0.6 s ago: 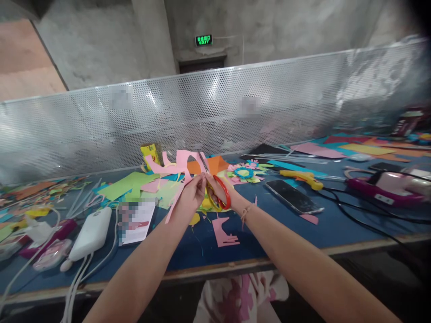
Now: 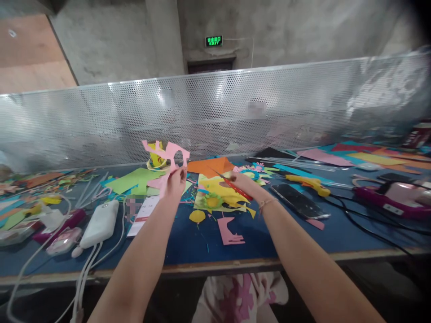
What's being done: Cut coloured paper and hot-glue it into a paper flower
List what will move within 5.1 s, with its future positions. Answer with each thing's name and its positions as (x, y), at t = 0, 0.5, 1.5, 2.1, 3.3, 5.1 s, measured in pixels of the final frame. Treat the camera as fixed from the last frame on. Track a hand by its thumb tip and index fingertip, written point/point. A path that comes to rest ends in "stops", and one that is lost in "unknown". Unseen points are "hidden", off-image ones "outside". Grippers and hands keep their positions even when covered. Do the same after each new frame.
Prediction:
large pink paper sheet with cut-outs: (168, 153) (166, 181) stops
small pink paper piece: hidden hidden (215, 174) (217, 176) (221, 177) (219, 195)
left hand: (185, 168)/(183, 167) (202, 185)/(195, 188) (217, 177)/(214, 175) (215, 173)/(216, 173) (218, 175)/(215, 176) (226, 193)/(222, 191)

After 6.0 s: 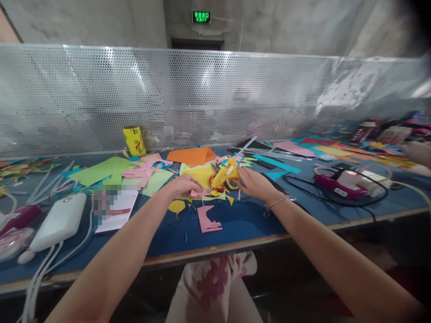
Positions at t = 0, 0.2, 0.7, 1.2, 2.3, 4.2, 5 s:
small pink paper piece: (198, 192) (198, 192) (199, 192) (202, 186) (202, 169) (207, 173) (207, 174)
yellow hot glue gun: (227, 172) (227, 173) (227, 171) (232, 165) (225, 145) hidden (226, 150)
left hand: (204, 192)/(204, 190) (204, 192)/(204, 190) (204, 192)/(205, 191) (208, 185)/(206, 183) (206, 170)/(204, 168) (211, 175)/(210, 178) (213, 176)/(211, 182)
right hand: (233, 181)/(233, 171) (234, 181)/(234, 171) (235, 179)/(235, 170) (238, 174)/(241, 163) (206, 168)/(219, 159) unknown

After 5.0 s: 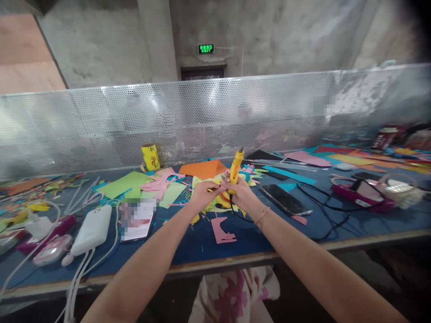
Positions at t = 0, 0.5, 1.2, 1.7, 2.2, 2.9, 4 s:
small pink paper piece: (220, 188) (223, 188) (207, 177) stops
left hand: (226, 190)/(224, 195) (226, 192)/(224, 195) (209, 177)/(208, 183) (208, 180)/(207, 185) (209, 178)/(207, 185) (208, 177)/(207, 186) (209, 177)/(208, 181)
right hand: (222, 185)/(229, 178) (222, 184)/(231, 179) (229, 180)/(237, 174) (231, 182)/(235, 177) (232, 181)/(236, 178) (234, 182)/(236, 176) (229, 179)/(237, 174)

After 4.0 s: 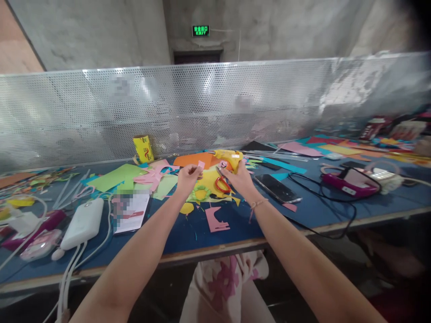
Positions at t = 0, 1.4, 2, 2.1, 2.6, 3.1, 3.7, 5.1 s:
small pink paper piece: (201, 166) (196, 162) (207, 165) (207, 165) (207, 166) (205, 166) (202, 164) (217, 171)
yellow hot glue gun: (230, 158) (236, 147) (235, 158) (234, 158) (231, 159) (230, 159) (236, 158) hidden
left hand: (202, 166)/(202, 171) (197, 164)/(196, 166) (208, 170)/(208, 172) (208, 169)/(208, 173) (208, 169)/(208, 172) (205, 168)/(207, 171) (203, 166)/(202, 167) (217, 172)/(210, 170)
right hand: (222, 168)/(231, 163) (233, 166)/(234, 156) (229, 169)/(231, 165) stops

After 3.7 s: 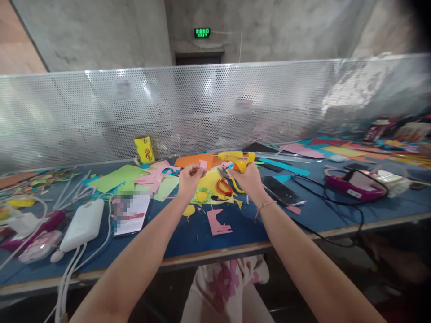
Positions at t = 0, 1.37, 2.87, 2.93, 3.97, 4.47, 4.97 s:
small pink paper piece: (203, 165) (219, 173) (216, 176) stops
left hand: (204, 167)/(203, 169) (219, 173)/(212, 172) (213, 174)/(213, 176) stops

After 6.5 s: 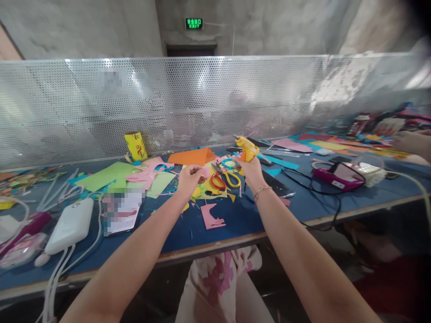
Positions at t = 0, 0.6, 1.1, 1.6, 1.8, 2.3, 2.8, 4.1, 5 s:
small pink paper piece: (205, 172) (208, 176) (210, 177) (209, 178) (209, 179) (207, 176) (212, 169) (191, 181) (190, 179)
yellow hot glue gun: (248, 148) (220, 159) (219, 160) (218, 161) (218, 161) (219, 160) (229, 155) (219, 165) (214, 168)
left hand: (204, 170)/(204, 171) (208, 172)/(207, 172) (209, 172)/(208, 176) (207, 174)/(206, 178) (206, 174)/(206, 180) (204, 171)/(203, 177) (209, 171)/(206, 171) (189, 180)/(188, 183) (190, 178)/(189, 181)
right hand: (232, 159)/(239, 158) (210, 170)/(217, 163) (209, 172)/(216, 164) (209, 172)/(215, 164) (208, 173)/(215, 165) (208, 171)/(216, 164) (215, 165)/(221, 162) (217, 177)/(225, 168) (219, 178)/(223, 164)

